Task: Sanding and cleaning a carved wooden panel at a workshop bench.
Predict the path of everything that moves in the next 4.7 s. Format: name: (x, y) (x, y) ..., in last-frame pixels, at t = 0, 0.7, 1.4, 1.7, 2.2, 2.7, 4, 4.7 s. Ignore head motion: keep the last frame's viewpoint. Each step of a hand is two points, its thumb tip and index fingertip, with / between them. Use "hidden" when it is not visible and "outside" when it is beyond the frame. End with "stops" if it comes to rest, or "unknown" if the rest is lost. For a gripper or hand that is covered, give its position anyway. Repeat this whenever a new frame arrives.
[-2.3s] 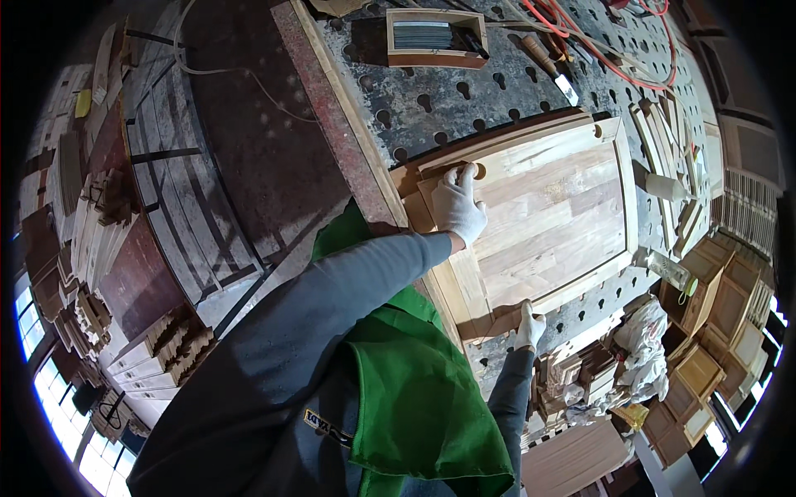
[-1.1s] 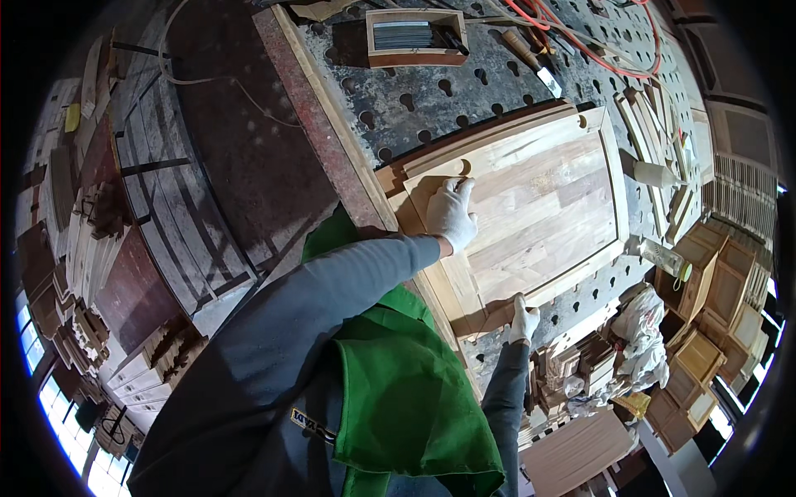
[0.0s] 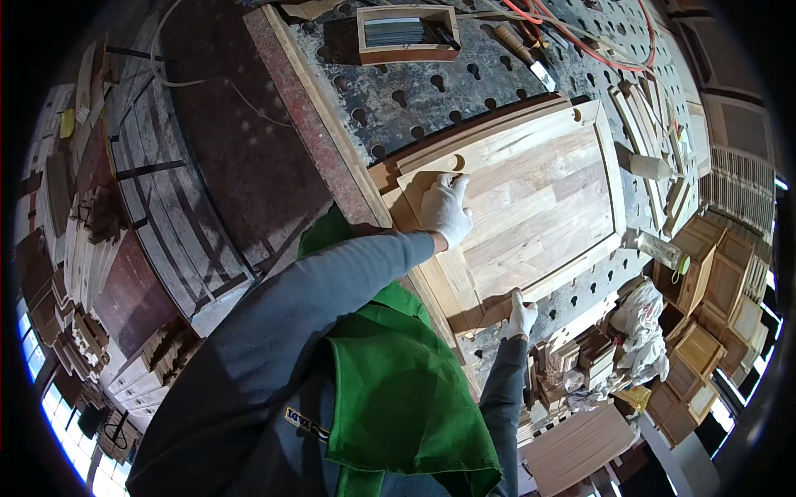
carved wooden cabinet door panel: (519, 212) (518, 211) (516, 209) (519, 211) (516, 215) (523, 208) (645, 367) (590, 449)
left hand: (465, 207)/(465, 178) (460, 209)/(460, 177) (460, 207)/(459, 177) (463, 208)/(461, 177) (465, 200)/(457, 171) (422, 138)/(419, 128) (652, 212)/(659, 194) (642, 405)/(644, 398)
right hand: (516, 290)/(520, 297) (511, 288)/(517, 297) (512, 288)/(517, 297) (512, 288)/(517, 295) (512, 286)/(516, 296) (508, 285)/(514, 297) (611, 474)/(608, 457) outside

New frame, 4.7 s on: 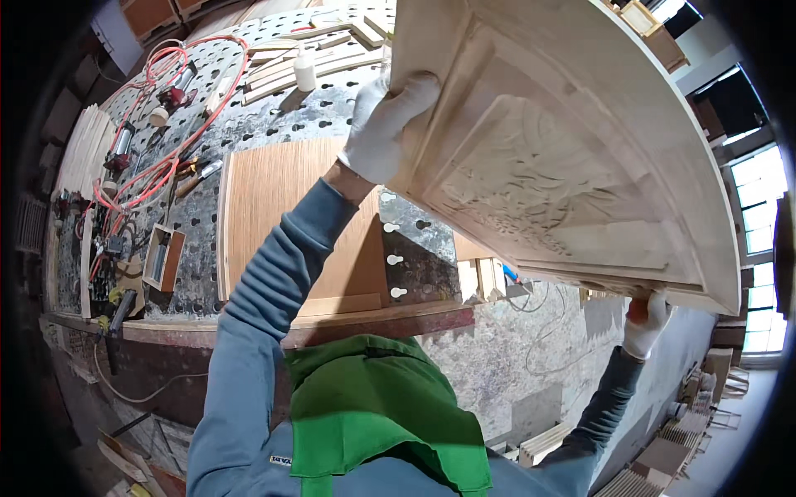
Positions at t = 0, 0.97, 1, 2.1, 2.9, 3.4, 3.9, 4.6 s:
carved wooden cabinet door panel: (553, 168) (545, 205) (543, 207) (546, 207) (307, 205) (312, 206) (307, 215) (311, 226)
left hand: (422, 91)/(437, 87) (469, 146)/(466, 135) (469, 146)/(467, 137) (394, 93)/(438, 122) (255, 208)/(239, 173) (260, 225)/(233, 197) (265, 224)/(234, 199) (258, 223)/(226, 199)
right hand: (650, 285)/(659, 266) (655, 328)/(651, 298) (652, 326)/(646, 296) (614, 277)/(594, 260) (392, 190)/(392, 174) (396, 205)/(409, 195) (392, 210)/(404, 202) (379, 212)/(398, 205)

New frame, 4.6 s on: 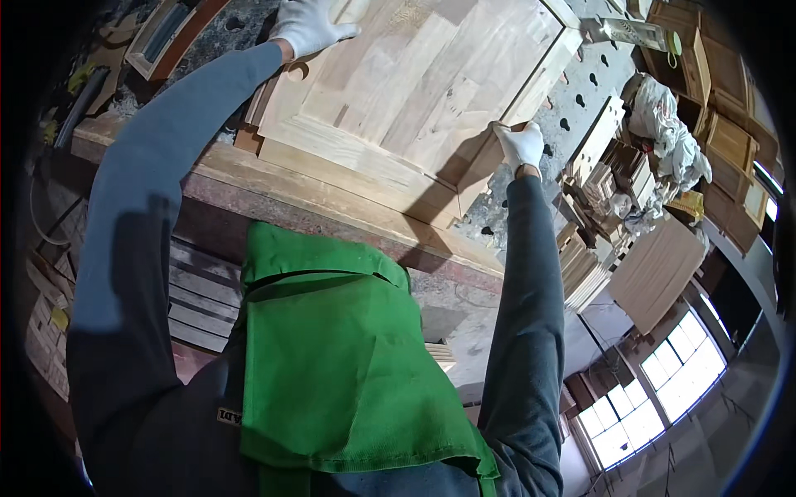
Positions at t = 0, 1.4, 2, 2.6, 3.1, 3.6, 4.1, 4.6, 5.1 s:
carved wooden cabinet door panel: (420, 81) (430, 48) (467, 48) (570, 146) (508, 456) (484, 430) (442, 417) (423, 418) (420, 393)
left hand: (353, 30)/outside (346, 32)/outside (344, 30)/outside outside (568, 310)/(591, 277) (509, 402)/(500, 397) (456, 419)/(457, 419) (450, 435)/(447, 435) (446, 380)/(446, 377)
right hand: (495, 123)/(515, 133) (480, 142)/(507, 135) (539, 136)/(535, 132) (686, 302)/(676, 273) (493, 488)/(503, 480) (480, 425)/(487, 423) (415, 422)/(405, 423) (388, 413)/(386, 404) (395, 387)/(393, 382)

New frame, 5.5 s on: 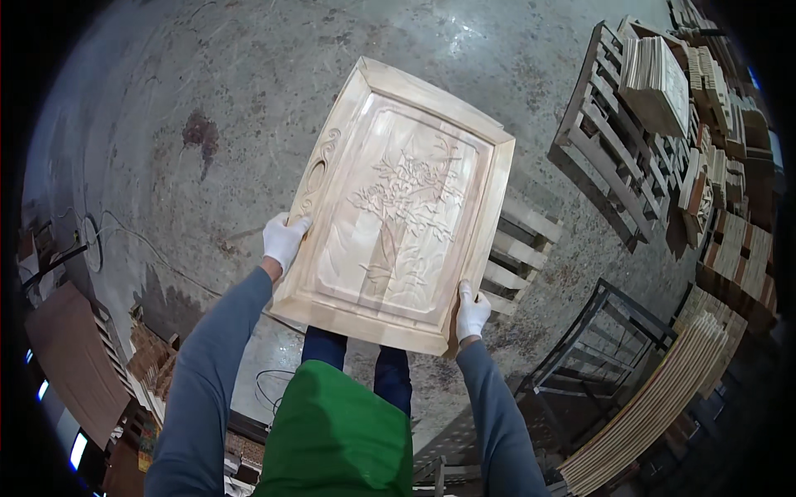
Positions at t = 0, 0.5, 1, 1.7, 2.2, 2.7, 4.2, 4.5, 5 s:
carved wooden cabinet door panel: (398, 211) (394, 184) (396, 186) (395, 190) (395, 190) (394, 188) (391, 186) (391, 186) hidden
left hand: (306, 219)/(303, 224) (303, 217)/(286, 199) (306, 237)/(282, 218) (305, 341)/(300, 327) (290, 321)/(281, 303) (319, 136)/(300, 122) (235, 299)/(216, 268) (325, 323)/(318, 325) outside/(440, 490)
right hand: (463, 284)/(462, 293) (442, 258)/(451, 269) (429, 266)/(441, 266) (405, 412)/(400, 406) (399, 398)/(402, 397) (442, 233)/(469, 235) (387, 366)/(386, 368) (390, 438)/(378, 442) outside

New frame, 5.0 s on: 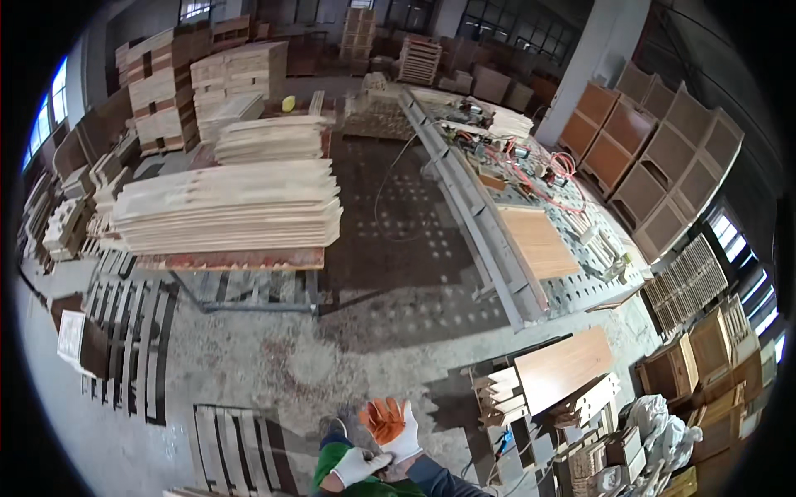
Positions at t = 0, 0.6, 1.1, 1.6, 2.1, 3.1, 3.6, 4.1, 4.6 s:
crumpled grey rag: hidden hidden hidden hidden hidden (462, 117) (465, 118) (397, 123) (380, 153)
left hand: (385, 457)/(370, 466) (443, 306)/(427, 312) (410, 171)/(413, 171) (383, 128)/(385, 130) (407, 116)/(410, 118) (430, 105)/(430, 107) (447, 114)/(446, 119) (455, 126)/(460, 126) (417, 63)/(430, 61)
right hand: (410, 403)/(392, 399) (456, 250)/(448, 254) (413, 184)/(414, 194) (385, 140)/(388, 145) (410, 113)/(406, 117) (452, 118)/(458, 119) (458, 122)/(463, 124) (391, 129)/(394, 134) (373, 161)/(378, 166)

